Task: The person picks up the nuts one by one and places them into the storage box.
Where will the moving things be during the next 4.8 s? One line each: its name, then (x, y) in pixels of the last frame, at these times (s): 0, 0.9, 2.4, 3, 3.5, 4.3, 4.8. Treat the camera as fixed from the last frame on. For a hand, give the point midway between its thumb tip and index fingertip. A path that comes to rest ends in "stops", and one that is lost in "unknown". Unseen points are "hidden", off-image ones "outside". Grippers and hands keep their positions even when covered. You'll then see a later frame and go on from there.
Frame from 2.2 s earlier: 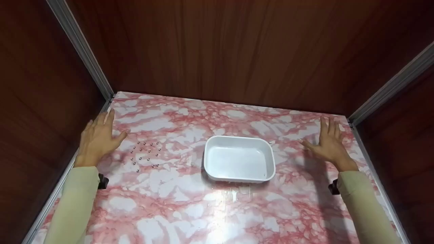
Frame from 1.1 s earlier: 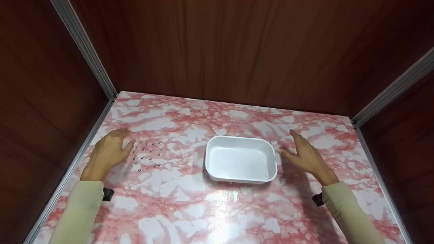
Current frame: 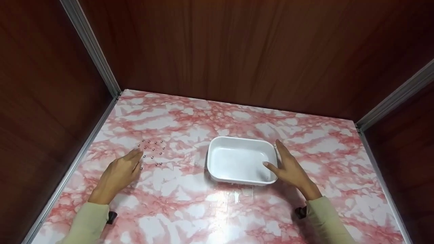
small metal nut: (141, 168) hidden hidden hidden hidden (179, 161) (191, 158)
left hand: (145, 154) (146, 170) (144, 170) (146, 175) (161, 168) (183, 158) (195, 153)

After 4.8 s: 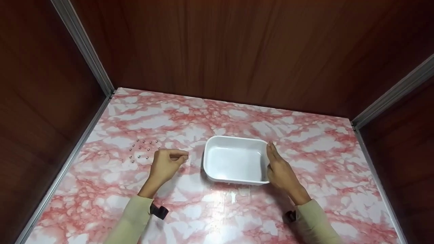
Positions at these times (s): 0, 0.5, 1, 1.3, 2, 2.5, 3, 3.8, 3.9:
small metal nut: (187, 158) (202, 155) (216, 155) (221, 150) (228, 145) (235, 143) (237, 146) (240, 151) (240, 151)
left hand: (191, 153) (207, 150) (219, 151) (224, 148) (232, 142) (239, 140) stops

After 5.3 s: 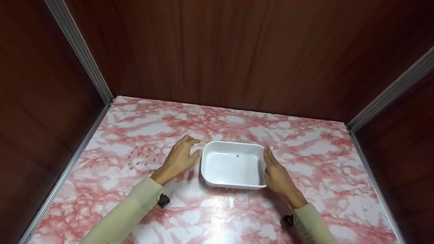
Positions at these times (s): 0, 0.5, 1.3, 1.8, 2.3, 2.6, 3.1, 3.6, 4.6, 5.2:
left hand: (204, 143) (191, 154) (164, 163) (155, 168) (151, 174) (150, 176) (151, 175) (152, 176) (151, 183) (147, 180)

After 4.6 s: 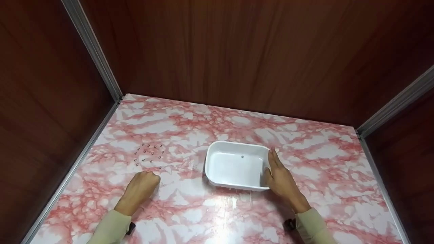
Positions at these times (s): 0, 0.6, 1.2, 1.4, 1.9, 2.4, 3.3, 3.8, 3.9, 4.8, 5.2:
small metal nut: hidden hidden hidden (168, 170) (180, 164) (194, 162) (220, 155) (229, 149) (231, 150) (237, 151) (239, 154)
left hand: (155, 180) (151, 176) (168, 170) (172, 167) (182, 161) (194, 157) (220, 150) (231, 146) (233, 146) (242, 146) (242, 147)

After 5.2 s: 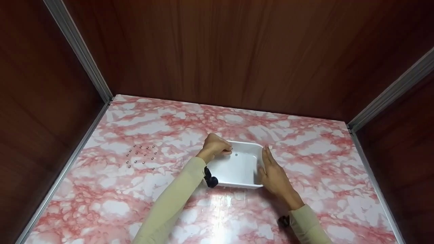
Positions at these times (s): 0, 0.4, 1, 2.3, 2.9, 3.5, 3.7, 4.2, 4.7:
left hand: (235, 145) (235, 145) (233, 143) (186, 151) (165, 162) (157, 170) stops

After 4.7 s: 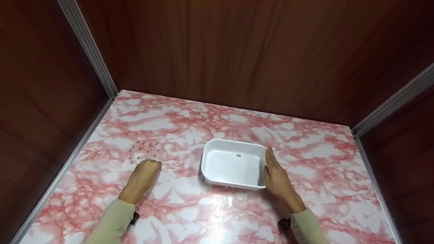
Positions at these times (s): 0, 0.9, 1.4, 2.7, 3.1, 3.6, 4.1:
small metal nut: hidden hidden hidden (202, 156) (212, 154) (224, 150) (232, 151)
left hand: (159, 168) (157, 169) (165, 166) (203, 152) (214, 149) (226, 145) (234, 145)

